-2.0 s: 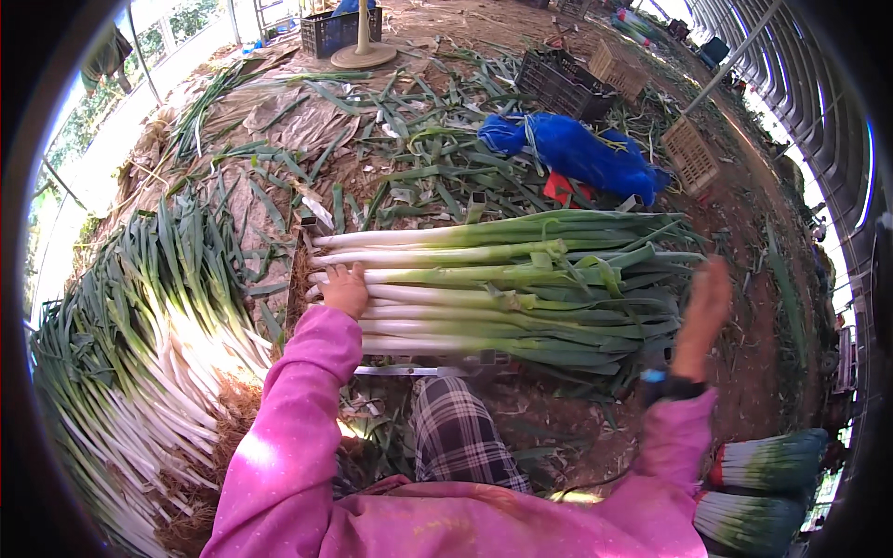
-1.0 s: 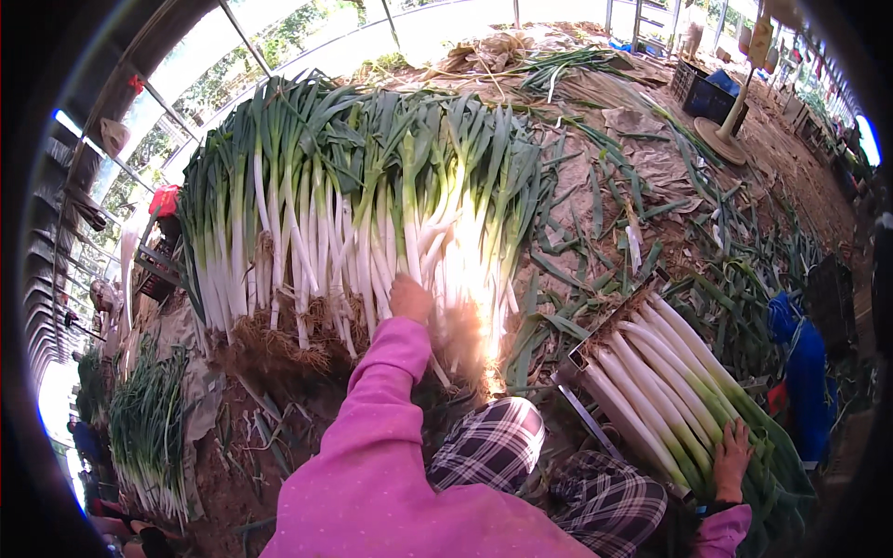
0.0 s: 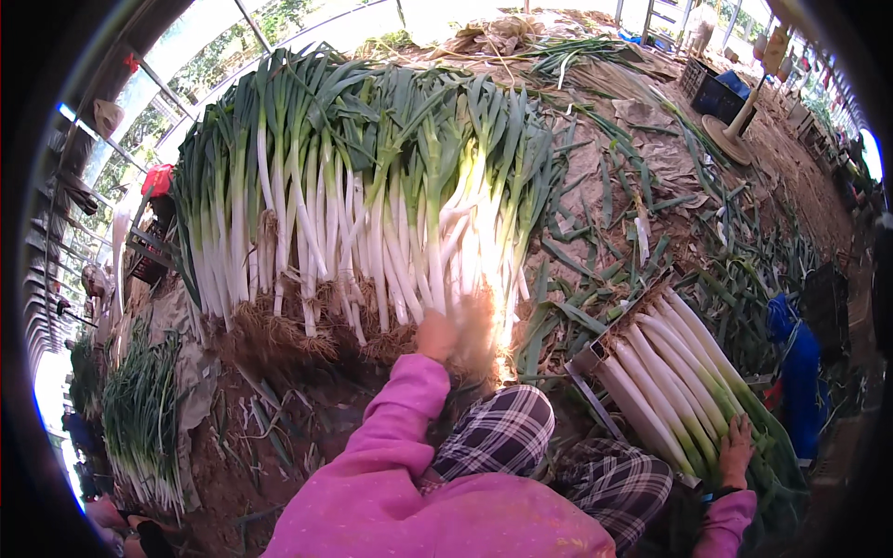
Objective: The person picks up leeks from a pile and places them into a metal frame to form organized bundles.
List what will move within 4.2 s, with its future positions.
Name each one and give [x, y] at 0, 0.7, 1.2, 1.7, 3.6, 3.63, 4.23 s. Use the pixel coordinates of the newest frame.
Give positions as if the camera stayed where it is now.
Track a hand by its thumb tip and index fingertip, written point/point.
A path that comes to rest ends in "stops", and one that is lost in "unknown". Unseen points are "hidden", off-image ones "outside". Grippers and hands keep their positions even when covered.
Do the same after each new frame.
bunch of leeks: [435, 258] [450, 263] [481, 232] [498, 263] [438, 322] [432, 324] [373, 339]
left hand: [454, 309]/[431, 314] [465, 299]/[468, 299] [445, 272]/[420, 241] [432, 270]/[428, 259] [390, 386]/[397, 365] [380, 390]/[387, 369] [228, 394]/[238, 329]

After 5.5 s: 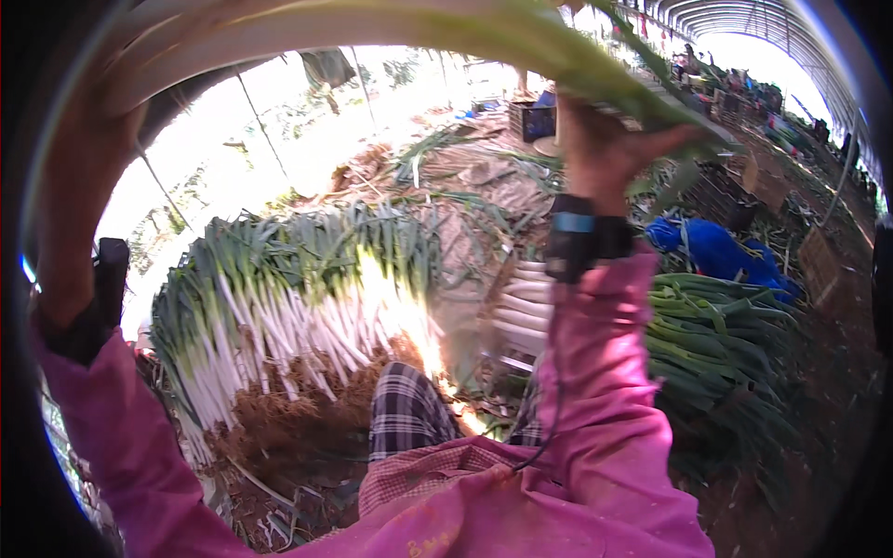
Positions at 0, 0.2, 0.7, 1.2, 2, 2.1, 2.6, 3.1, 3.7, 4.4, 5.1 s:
bunch of leeks: [433, 28] [590, 100] [638, 314] [625, 310] [620, 319] [617, 316] [619, 315] [619, 317] [607, 318] [618, 328] [625, 322]
right hand: [699, 142]/[636, 75] [822, 203]/[788, 140] [755, 343]/[746, 366] [660, 295]/[680, 272] [644, 339]/[657, 293] [644, 336]/[658, 289] [645, 337]/[657, 293] [633, 330]/[636, 280] [624, 336]/[631, 297] [656, 347]/[658, 321] [650, 320]/[664, 302]

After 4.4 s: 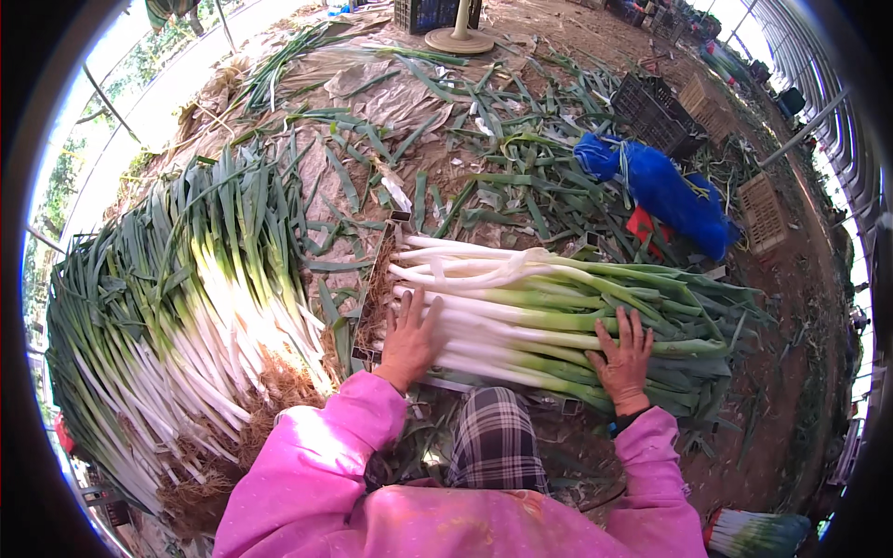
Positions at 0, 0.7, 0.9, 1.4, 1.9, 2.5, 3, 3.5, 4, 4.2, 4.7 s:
bunch of leeks: [537, 314] [545, 301] [518, 300] stops
leek: hidden hidden hidden hidden hidden [198, 327] [178, 336] [212, 334] [236, 304] [318, 266] [545, 321]
thin leek: hidden hidden hidden hidden hidden hidden hidden [266, 441] [725, 63] hidden hidden
left hand: [442, 335]/[437, 295] [457, 280]/[459, 261] [460, 277]/[461, 258] [446, 283]/[446, 259] [270, 309]/[259, 295] [216, 395]/[213, 397] [188, 394]/[181, 393] [254, 417]/[252, 392] [277, 423]/[270, 398] [330, 409]/[329, 383] [445, 311]/[462, 298]
right hand: [594, 348]/[597, 318] [583, 308]/[603, 282] [588, 295]/[610, 266] [574, 314]/[592, 286] [595, 295]/[604, 272] [617, 294]/[626, 273] [614, 295]/[624, 273] [291, 357]/[279, 318] [737, 102]/[739, 94] [670, 157]/[660, 134] [673, 343]/[660, 326]

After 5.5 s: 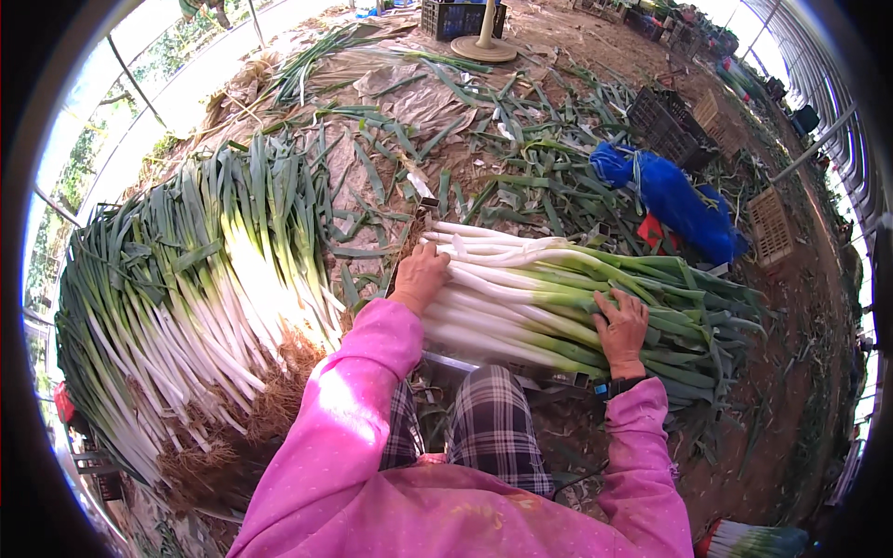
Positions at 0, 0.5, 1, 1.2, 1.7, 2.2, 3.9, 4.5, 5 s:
leek: [544, 297] [519, 295] hidden hidden hidden hidden hidden hidden hidden
thin leek: hidden hidden [184, 343] [184, 343] [178, 341] [178, 335] [783, 54] hidden hidden
left hand: [444, 265]/[444, 259] [412, 270]/[409, 272] [263, 323]/[247, 302] [201, 363]/[188, 369] [196, 352]/[200, 351] [208, 349]/[187, 344] [371, 461]/[373, 455] [275, 445]/[274, 442] [264, 438]/[257, 440]
right hand: [594, 317]/[596, 290] [559, 332]/[570, 284] [586, 329]/[595, 278] [591, 325]/[599, 276] [596, 326]/[606, 277] [594, 328]/[603, 278] [818, 100]/[789, 87] [514, 299]/[513, 283] [570, 303]/[561, 296]

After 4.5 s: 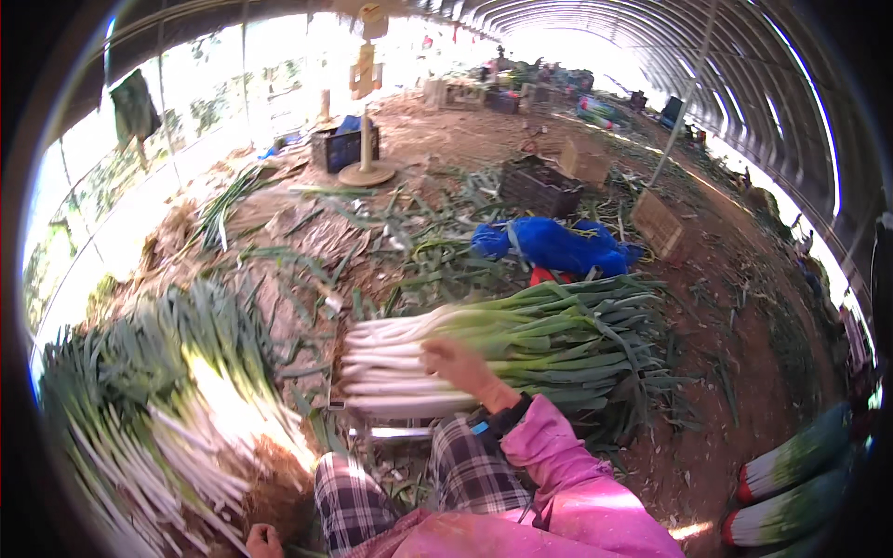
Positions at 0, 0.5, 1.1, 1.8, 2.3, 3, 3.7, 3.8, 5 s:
pair of leeks: hidden [199, 479] [153, 407] [158, 476] [238, 410] [464, 345] [457, 351] [467, 351] [457, 353]
long green leek leaf: hidden hidden hidden [142, 425] [200, 435] [200, 435] [200, 435] [200, 435] [257, 557]
left hand: [271, 526]/[269, 525] [259, 538]/[253, 543] [201, 435]/[196, 440] [202, 488]/[200, 488] [285, 510]/[270, 485] [404, 354]/[410, 336] [401, 357]/[395, 334] [400, 357]/[396, 334] outside
right hand: [431, 351]/[428, 341] [469, 338]/[463, 336] [368, 385]/[362, 386] [437, 350]/[433, 351] [259, 386]/[246, 388] [520, 334]/[523, 338] [502, 362]/[506, 312] [508, 361]/[511, 312] [513, 354]/[508, 309]

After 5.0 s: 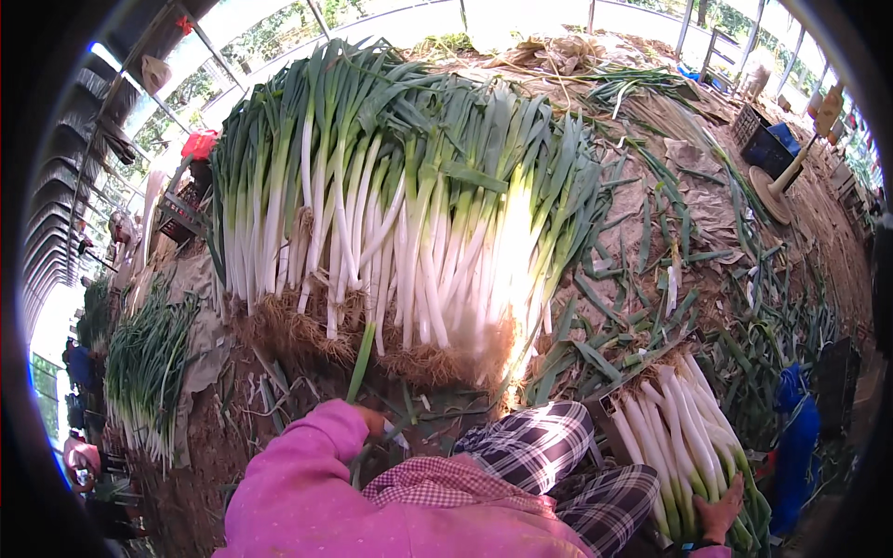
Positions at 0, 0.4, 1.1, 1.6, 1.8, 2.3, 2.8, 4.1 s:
leek: [400, 251] [400, 251] [754, 375] [714, 436] [714, 433] stops
thick leek: [421, 251] [421, 251] hidden hidden hidden [429, 232] [439, 205] [678, 517]
left hand: [377, 436]/[375, 431] [403, 293]/[394, 286] [680, 372]/[698, 355] [690, 403]/[705, 402] [691, 401]/[700, 388] [429, 272]/[417, 265] [457, 239]/[457, 239] [645, 459]/[657, 451]
right hand: [699, 502]/[740, 471] [699, 497]/[739, 468] [691, 491]/[731, 474] [692, 492]/[737, 479] [695, 490]/[735, 469] [708, 497]/[745, 471] [706, 491]/[746, 467] outside/[714, 554]

